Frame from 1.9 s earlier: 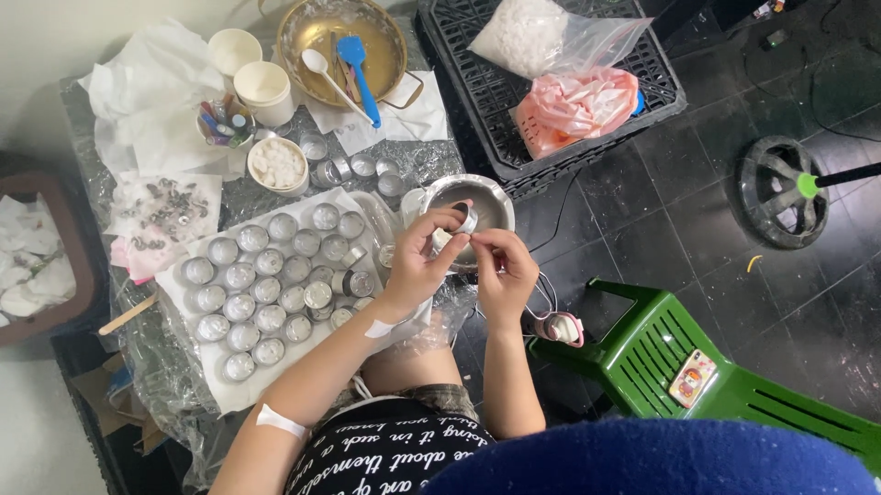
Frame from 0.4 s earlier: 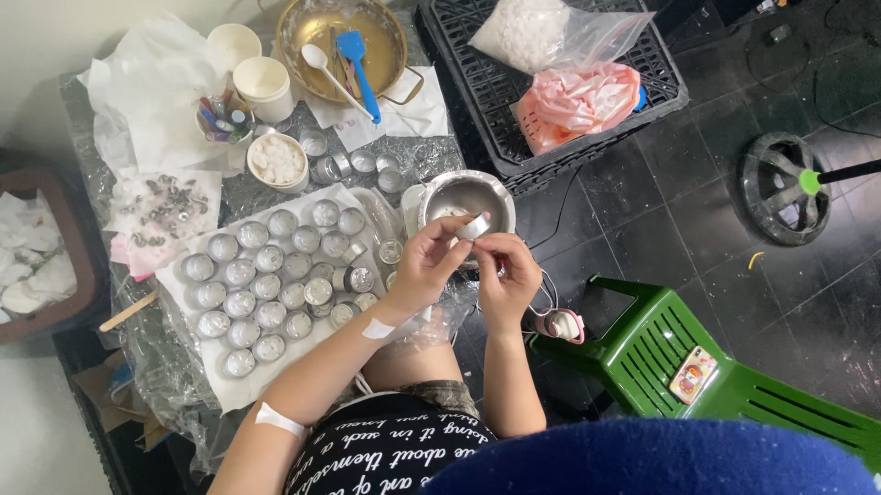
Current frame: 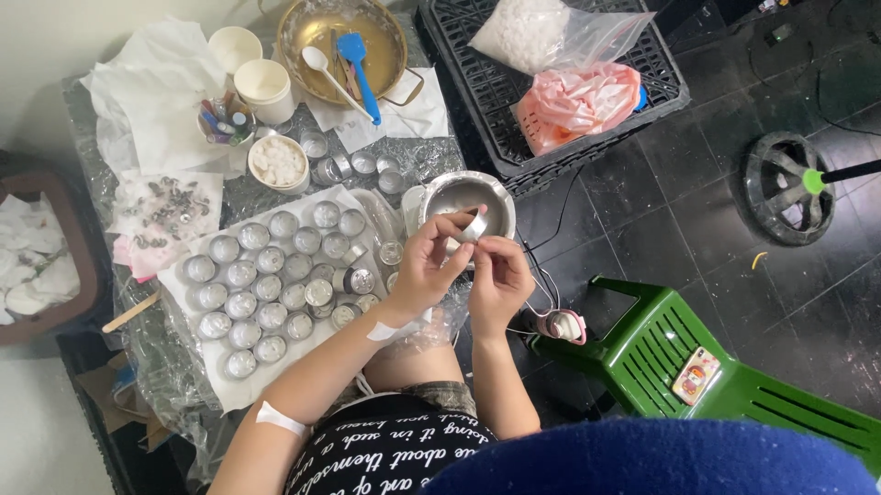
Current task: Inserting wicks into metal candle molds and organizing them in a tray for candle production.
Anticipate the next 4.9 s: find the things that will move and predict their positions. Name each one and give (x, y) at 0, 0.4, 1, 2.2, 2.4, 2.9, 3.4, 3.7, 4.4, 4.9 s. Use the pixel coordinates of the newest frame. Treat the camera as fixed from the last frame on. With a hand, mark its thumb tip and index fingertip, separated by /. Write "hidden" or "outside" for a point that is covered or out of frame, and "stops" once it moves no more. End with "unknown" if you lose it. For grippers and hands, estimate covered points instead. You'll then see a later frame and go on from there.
small aluminum tealight cup: (474, 227) (470, 222) (461, 212) (469, 220) (467, 215) (464, 220) (467, 224) (471, 224) (470, 225) (462, 226)
thin metal pick: hidden (494, 222) (495, 233) hidden hidden hidden (471, 239) (469, 241) (477, 237) (482, 235)
left hand: (470, 250)/(466, 242) (463, 245)/(461, 232) (440, 218)/(454, 211) (455, 243)/(462, 229) (448, 235)/(454, 220) (448, 232)/(455, 223) (456, 243)/(467, 234) (457, 243)/(468, 233) (459, 238)/(468, 235) (448, 243)/(459, 236)
right hand: (481, 246)/(485, 243) (491, 227)/(498, 225) (485, 222)/(492, 223) (473, 245)/(481, 239) (486, 238)/(495, 236) (502, 241)/(501, 235) (481, 241)/(483, 238) (480, 243)/(483, 240) (492, 240)/(492, 237) (480, 235)/(486, 227)

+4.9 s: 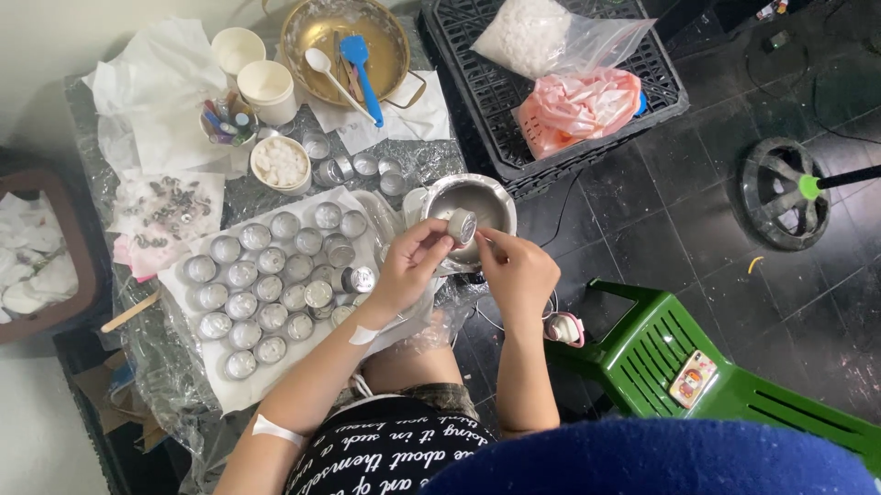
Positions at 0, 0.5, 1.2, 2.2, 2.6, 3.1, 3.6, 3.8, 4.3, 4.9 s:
small aluminum tealight cup: (354, 224) (354, 224) (354, 224) (354, 224) (354, 224) (354, 224) (354, 224) (357, 223) (365, 222) (375, 219)
left hand: (448, 243)/(458, 235) (453, 250)/(447, 240) (457, 256)/(452, 248) (442, 255)/(447, 253) (344, 251)/(337, 242) (399, 254)/(393, 239) (374, 246)/(384, 228) (372, 232)/(373, 207) (370, 235)/(362, 211) (357, 228)/(367, 202)
right hand: (480, 235)/(486, 227) (476, 244)/(478, 237) (468, 253)/(473, 240) (483, 238)/(490, 238) (470, 249)/(475, 243) (467, 250)/(477, 248) (469, 258)/(471, 248) (474, 256)/(480, 240) (461, 274)/(472, 244) (491, 267)/(493, 241)

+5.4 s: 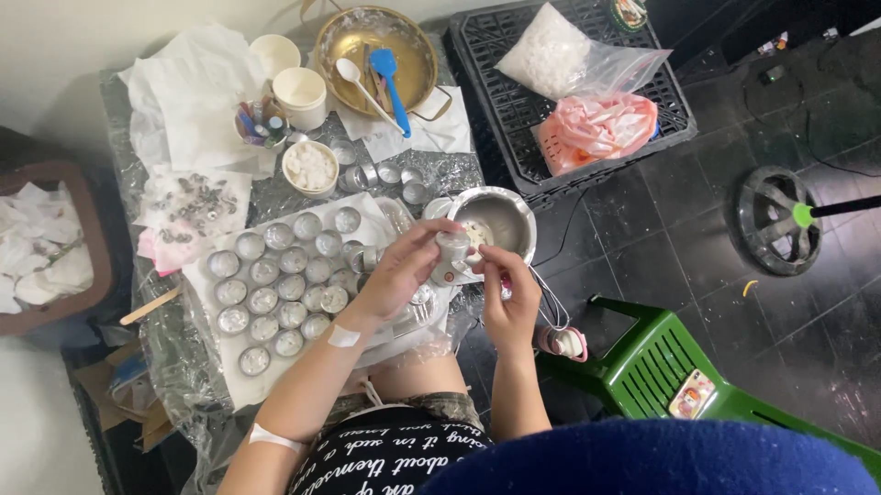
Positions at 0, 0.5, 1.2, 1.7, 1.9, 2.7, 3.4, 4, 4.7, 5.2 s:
small aluminum tealight cup: (453, 245) (473, 247) (471, 255) (463, 239) (462, 236) (467, 236) (469, 234) (470, 242) stops
left hand: (433, 248)/(453, 226) (473, 245)/(481, 234) (480, 258)/(475, 242) (472, 250)/(477, 236) (471, 247)/(476, 238) (477, 244)/(480, 238) (480, 240)/(480, 235) (481, 246)/(488, 239) (482, 258)/(485, 246) (483, 254)/(485, 246)
right hand: (489, 263)/(485, 248) (493, 262)/(493, 247) (495, 254)/(494, 244) (485, 252)/(493, 247) (484, 249)/(489, 243) (488, 247)/(492, 244) (490, 245)/(493, 242) (490, 250)/(494, 246) (488, 257)/(494, 252) (489, 258)/(495, 255)

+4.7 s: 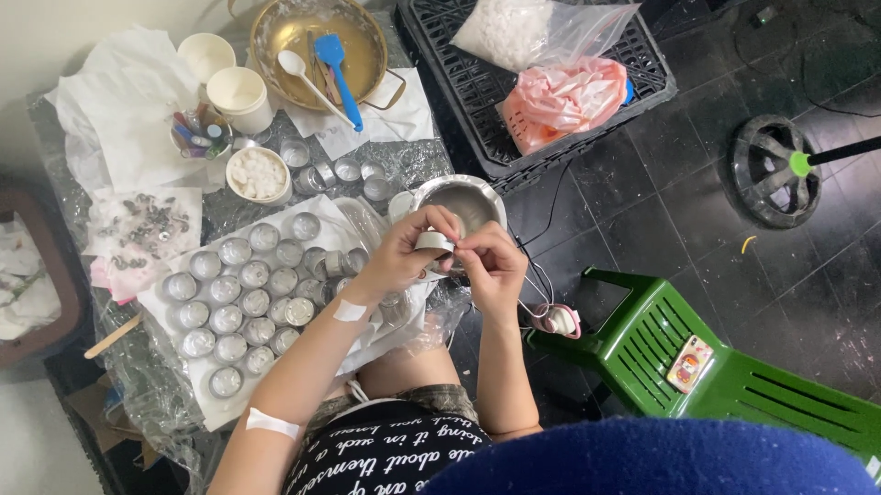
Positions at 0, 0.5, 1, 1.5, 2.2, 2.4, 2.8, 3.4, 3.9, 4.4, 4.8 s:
thin metal pick: hidden hidden hidden hidden (470, 226) (466, 225) (474, 224) (448, 240) (435, 247) stops
left hand: (449, 252)/(450, 240) (450, 248)/(450, 240) (456, 250)/(457, 242) (454, 249)/(455, 238) (449, 254)/(450, 245) (436, 246)/(441, 235) (429, 249)/(436, 234) (421, 245)/(436, 230) (429, 244)/(435, 231) stops
right hand: (457, 249)/(462, 244) (459, 250)/(464, 247) (464, 252)/(468, 247) (463, 250)/(468, 247) (476, 232)/(481, 223) (475, 230)/(477, 226) (471, 229)/(482, 228) (460, 245)/(459, 241) (448, 252)/(448, 247) stops

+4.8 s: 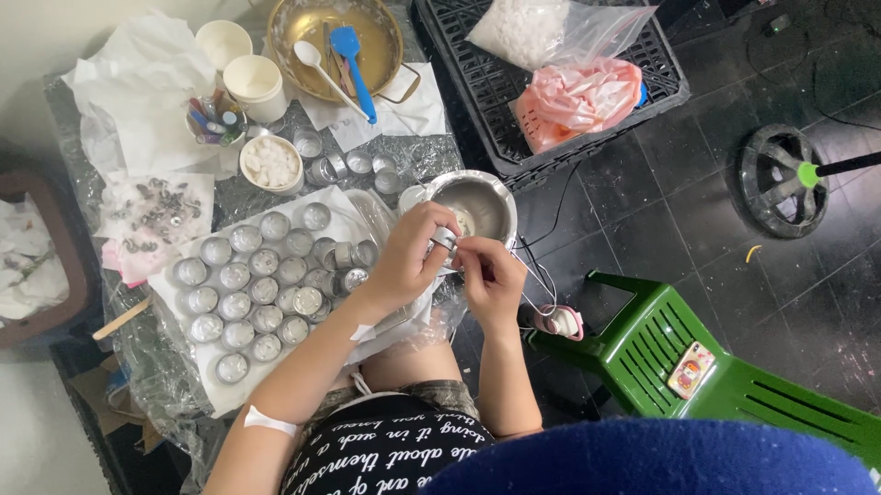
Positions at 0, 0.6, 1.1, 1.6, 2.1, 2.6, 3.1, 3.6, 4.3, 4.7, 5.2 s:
small aluminum tealight cup: (443, 239) (441, 235) (441, 233) (434, 232) (438, 233) (442, 233) (442, 233) (443, 234) (444, 231) (441, 228) (451, 219)
thin metal pick: (443, 245) (467, 236) (457, 240) (454, 242) (452, 243) (452, 246) (460, 238) (459, 241) (454, 245) (476, 239) (504, 231)
left hand: (446, 240)/(451, 229) (446, 239)/(454, 229) (443, 237)/(446, 229) (444, 239)/(445, 227) (447, 240)/(448, 228) (449, 237)/(449, 223) (450, 238)/(450, 227) (452, 237)/(449, 227) (451, 238)/(452, 222) (451, 233)/(449, 220) (453, 227)/(457, 212)
right hand: (465, 248)/(462, 243) (478, 244)/(477, 238) (466, 247)/(468, 241) (453, 248)/(457, 247) (463, 247)/(463, 244) (461, 253)/(461, 245) (468, 244)/(472, 242) (468, 248)/(469, 245) (463, 251)/(463, 246) (478, 247)/(478, 239) (517, 239)/(519, 231)

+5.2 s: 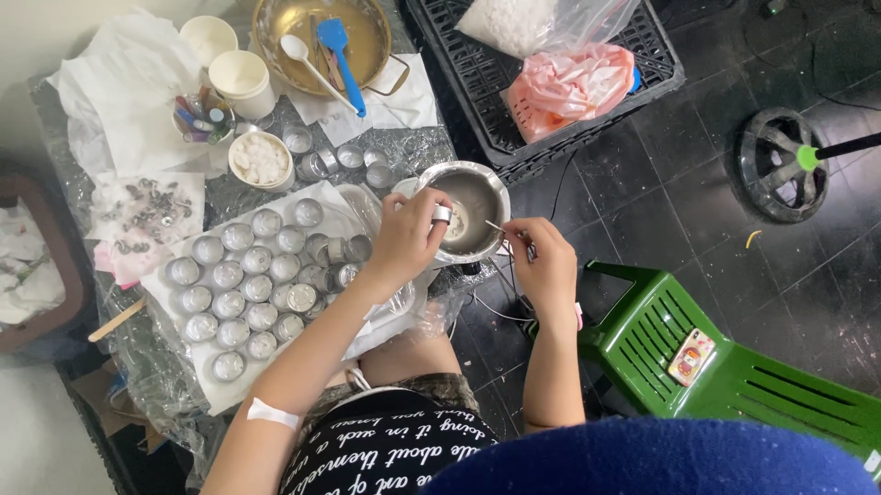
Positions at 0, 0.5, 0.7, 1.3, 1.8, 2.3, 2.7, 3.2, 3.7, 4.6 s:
small aluminum tealight cup: (440, 214) (438, 206) (438, 210) (433, 244) (466, 248) (479, 219) (467, 223) (462, 210) stops
thin metal pick: (494, 226) (512, 237) (519, 242) hidden hidden hidden hidden (471, 217) (477, 218) hidden
left hand: (443, 222)/(446, 207) (441, 214)/(437, 198) (440, 218)/(439, 202) (432, 245)/(435, 228) (446, 257)/(450, 242) (457, 229)/(466, 204) (448, 230)/(450, 206) (453, 227)/(448, 204) (459, 234)/(445, 212) (463, 240)/(448, 223)
right hand: (507, 233)/(509, 224) (522, 241)/(536, 232) (533, 251)/(544, 241) (452, 247)/(462, 237) (473, 254)/(485, 261) (478, 232)/(492, 229) (484, 228)/(490, 221) (478, 225)/(480, 221) (480, 229)/(481, 224) (477, 235)/(480, 228)

